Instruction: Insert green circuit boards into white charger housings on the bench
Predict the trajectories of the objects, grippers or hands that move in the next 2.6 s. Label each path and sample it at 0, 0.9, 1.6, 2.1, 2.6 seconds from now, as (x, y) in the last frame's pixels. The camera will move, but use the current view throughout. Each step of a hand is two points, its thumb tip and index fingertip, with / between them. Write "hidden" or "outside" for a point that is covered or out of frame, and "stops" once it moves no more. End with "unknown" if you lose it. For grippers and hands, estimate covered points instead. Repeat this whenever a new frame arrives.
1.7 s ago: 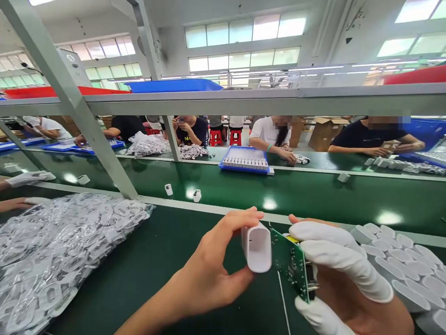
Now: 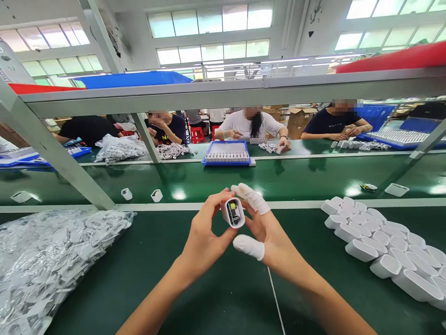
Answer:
white charger housing: (233, 212) (238, 220) (240, 221) (239, 221) (205, 205)
green circuit board: (234, 213) (241, 221) (242, 224) (246, 227) hidden
left hand: (236, 221)/(234, 197) (233, 224)/(249, 208) (233, 227)/(245, 213) (239, 230)/(249, 218) (194, 188)/(210, 193)
right hand: (231, 232)/(236, 186) (238, 216)/(230, 219) (244, 219)/(241, 224) (242, 219)/(232, 223) (284, 207)/(265, 204)

